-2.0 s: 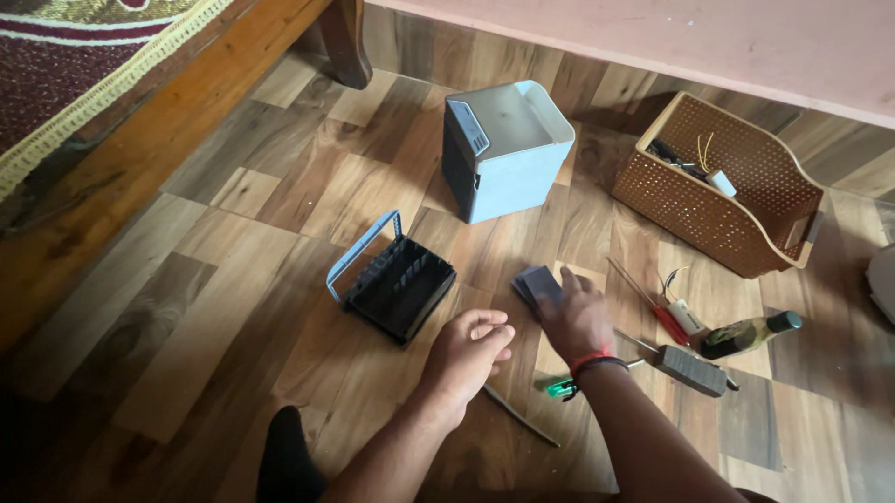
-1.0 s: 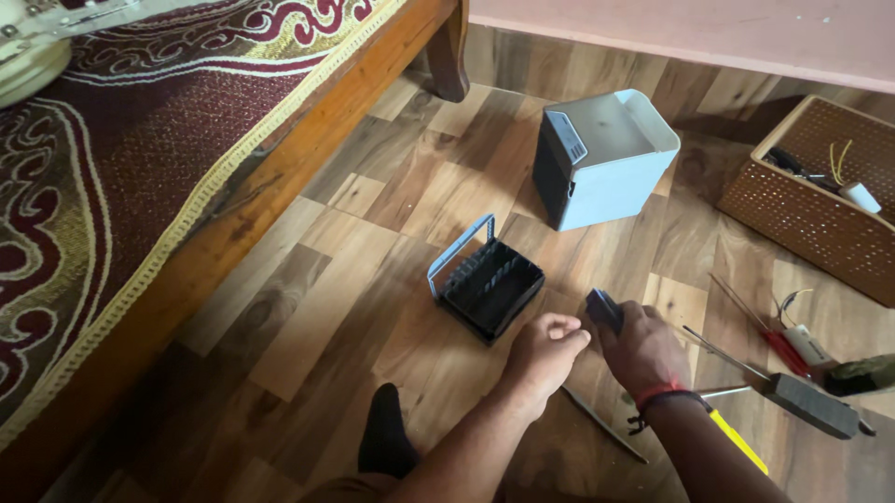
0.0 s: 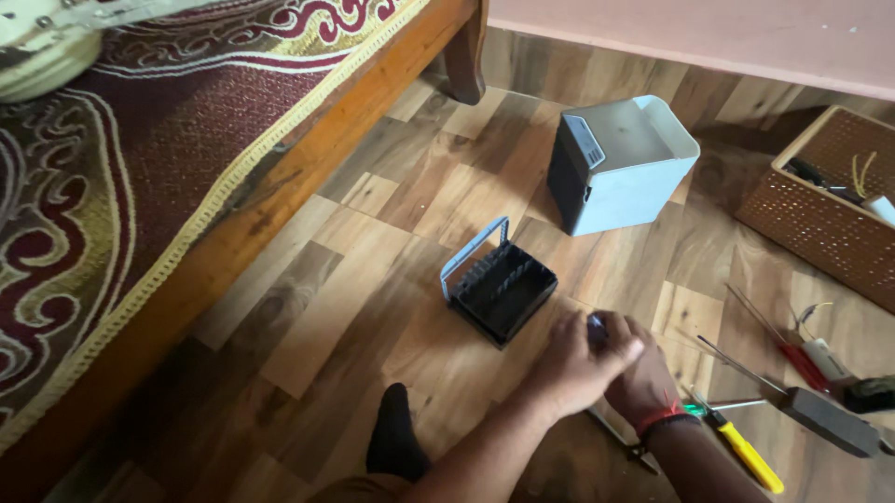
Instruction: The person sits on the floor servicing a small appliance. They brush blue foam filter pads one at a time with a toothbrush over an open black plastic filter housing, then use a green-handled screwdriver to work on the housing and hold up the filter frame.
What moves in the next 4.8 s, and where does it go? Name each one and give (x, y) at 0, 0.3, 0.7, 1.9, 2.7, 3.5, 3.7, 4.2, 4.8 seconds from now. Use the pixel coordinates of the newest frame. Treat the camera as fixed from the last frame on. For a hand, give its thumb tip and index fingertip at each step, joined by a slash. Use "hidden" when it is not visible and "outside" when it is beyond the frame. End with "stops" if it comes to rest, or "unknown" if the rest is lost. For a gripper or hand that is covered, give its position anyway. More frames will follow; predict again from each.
stack of blue foam filter pads: (597, 330) (599, 331) (607, 328) (605, 330) (608, 326) (614, 335) (611, 339) (609, 340) (616, 334)
left hand: (631, 338)/(608, 329) (583, 299)/(586, 304) (591, 309)/(602, 325) (587, 320)/(590, 338) (584, 316)/(581, 318) (609, 382)/(596, 331) (606, 378)/(595, 328) (607, 387)/(594, 320) (598, 369)/(600, 334)
right hand: (590, 345)/(592, 315) (589, 341)/(592, 318) (593, 346)/(600, 319) (602, 349)/(615, 318) (603, 338)/(612, 315) (596, 351)/(609, 327) (593, 353)/(608, 331) (592, 354)/(611, 320) (590, 351)/(601, 336)

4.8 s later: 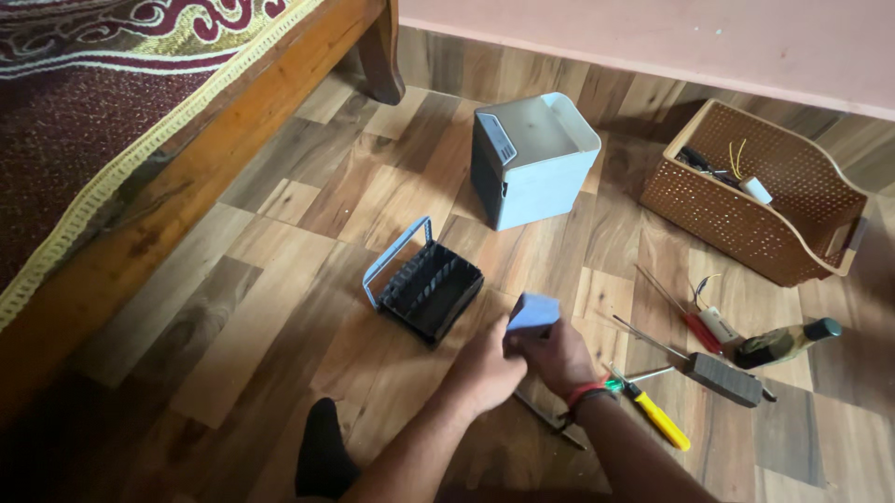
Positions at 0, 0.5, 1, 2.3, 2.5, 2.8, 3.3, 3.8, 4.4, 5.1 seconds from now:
stack of blue foam filter pads: (533, 316) (508, 332) (507, 329) (520, 324) (514, 322) (545, 286) (550, 290) (554, 302) stops
black filter housing with light blue frame: (429, 289) (429, 289) (429, 289) (429, 289) (429, 289) (429, 289) (429, 289) (431, 288) (450, 338) (446, 341)
grey toothbrush: (537, 411) (537, 411) (537, 411) (537, 411) (537, 411) (537, 411) (537, 411) (515, 406) (527, 410) outside
left hand: (518, 350)/(518, 318) (520, 322)/(522, 318) (520, 314)/(530, 324) (484, 290)/(481, 298) (483, 290)/(480, 308) (487, 283)/(484, 284) (475, 272)/(469, 268) (442, 339)/(432, 324) (426, 401)/(426, 392) outside
right hand: (513, 334)/(522, 319) (516, 353)/(496, 308) (503, 391)/(508, 279) (533, 334)/(533, 316) (537, 344)/(534, 320) (545, 297)/(566, 279) (549, 293)/(581, 274) (500, 382)/(506, 368) (518, 405)/(521, 389) outside

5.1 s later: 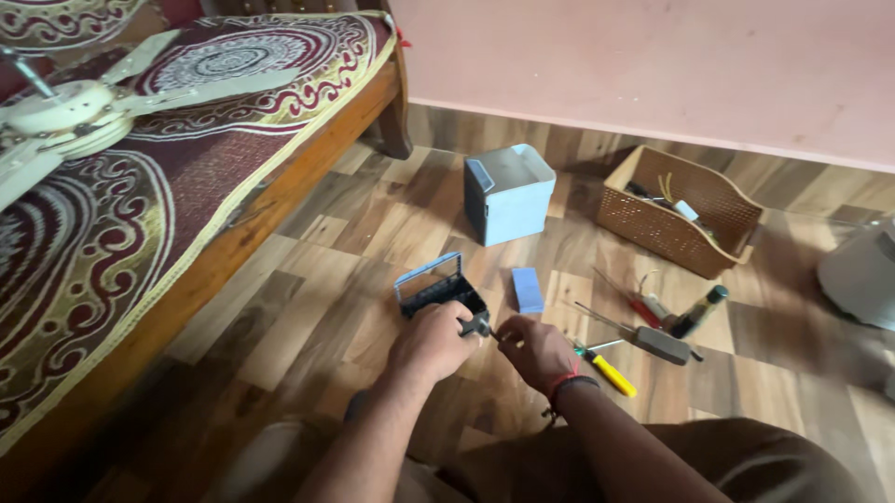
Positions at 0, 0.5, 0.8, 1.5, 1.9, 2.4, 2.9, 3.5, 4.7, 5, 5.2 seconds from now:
black filter housing with light blue frame: (442, 298) (442, 298) (442, 298) (442, 298) (442, 291) (417, 226) (464, 224) (456, 219) (444, 219) (435, 217) (428, 217)
grey toothbrush: (496, 337) (512, 325) (505, 315) stops
green-handled screwdriver: (585, 349) (585, 349) (562, 360) (529, 281) (507, 298) (500, 292) (520, 293) (514, 315) (474, 321) (464, 313) (457, 310)
left hand: (478, 339)/(465, 320) (497, 321)/(488, 300) (490, 309)/(482, 292) (453, 280)/(452, 272) (436, 287)/(424, 295) (425, 250)/(416, 233) (453, 226)/(451, 208) (451, 222)/(446, 209) (453, 232)/(436, 211) (448, 230)/(434, 211) (443, 229)/(428, 212)
right hand: (503, 344)/(503, 334) (506, 316)/(506, 309) (546, 315)/(541, 312) (521, 242)/(519, 233) (507, 257)/(505, 247) (521, 236)/(522, 230) (525, 226)/(521, 214) (512, 241)/(512, 228) (486, 254)/(483, 236) (475, 259)/(486, 242) (479, 246)/(479, 231)

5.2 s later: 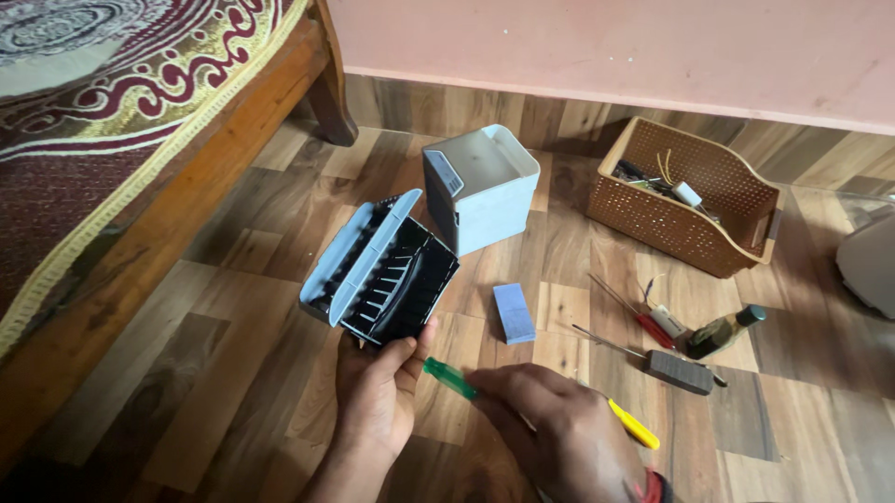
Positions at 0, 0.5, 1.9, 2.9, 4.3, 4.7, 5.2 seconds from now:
black filter housing with light blue frame: (387, 277) (379, 280) (386, 283) (389, 282) (404, 285) stops
left hand: (411, 338)/(385, 304) (404, 341)/(378, 308) (402, 348)/(385, 312) (407, 349)/(391, 313) (417, 350)/(406, 315) (415, 349)/(403, 313) (416, 349)/(399, 309)
right hand: (480, 408)/(477, 378) (467, 392)/(457, 366) (439, 400)/(449, 369) (461, 417)/(446, 393) (454, 401)/(461, 354) (452, 411)/(457, 363) (464, 407)/(458, 377)

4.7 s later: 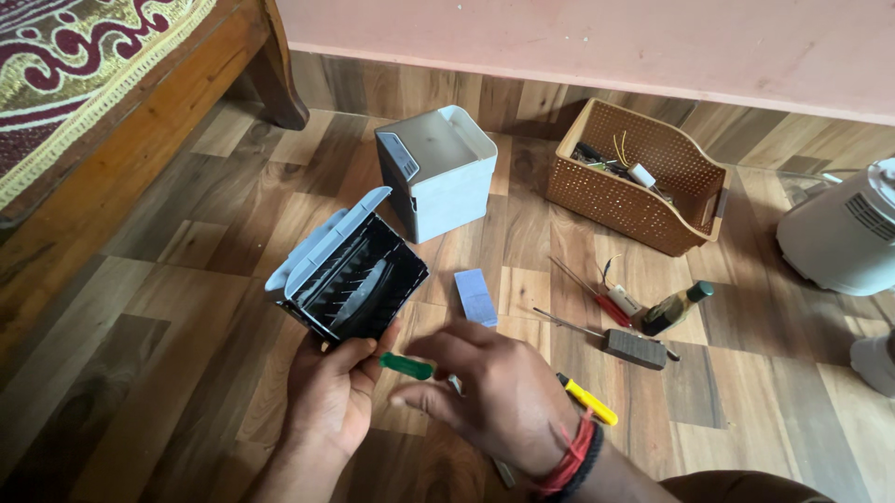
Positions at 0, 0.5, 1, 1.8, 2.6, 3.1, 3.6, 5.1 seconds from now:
right hand: (404, 406)/(408, 356) (414, 401)/(408, 371) (404, 388)/(408, 357) (405, 400)/(407, 359) (397, 405)/(401, 356) (407, 415)/(401, 368) (409, 402)/(401, 374) (415, 395)/(399, 372)

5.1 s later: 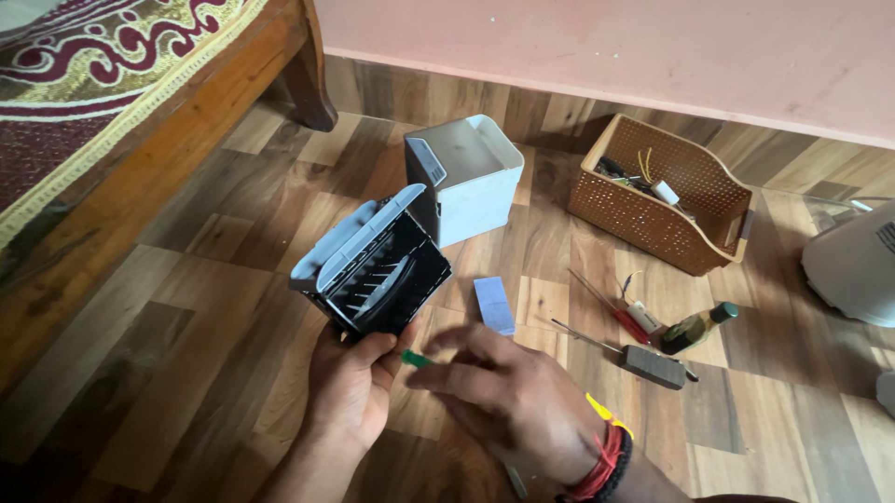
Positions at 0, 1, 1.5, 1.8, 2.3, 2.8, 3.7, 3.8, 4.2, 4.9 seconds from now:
black filter housing with light blue frame: (378, 268) (376, 271) (377, 270) (382, 272) (380, 271) (380, 257) (394, 259) stops
green-handled screwdriver: (413, 359) (412, 363) (416, 368) (417, 365) (408, 360) (490, 300) (500, 296) (497, 297) (488, 308) (492, 317)
right hand: (444, 402)/(429, 377) (424, 403)/(441, 360) (435, 414)/(420, 366) (422, 409)/(426, 363) (433, 404)/(416, 371) (524, 311)/(522, 288) (526, 309)/(537, 291) (524, 311)/(533, 293) (514, 333)/(512, 313) (520, 347)/(521, 324)

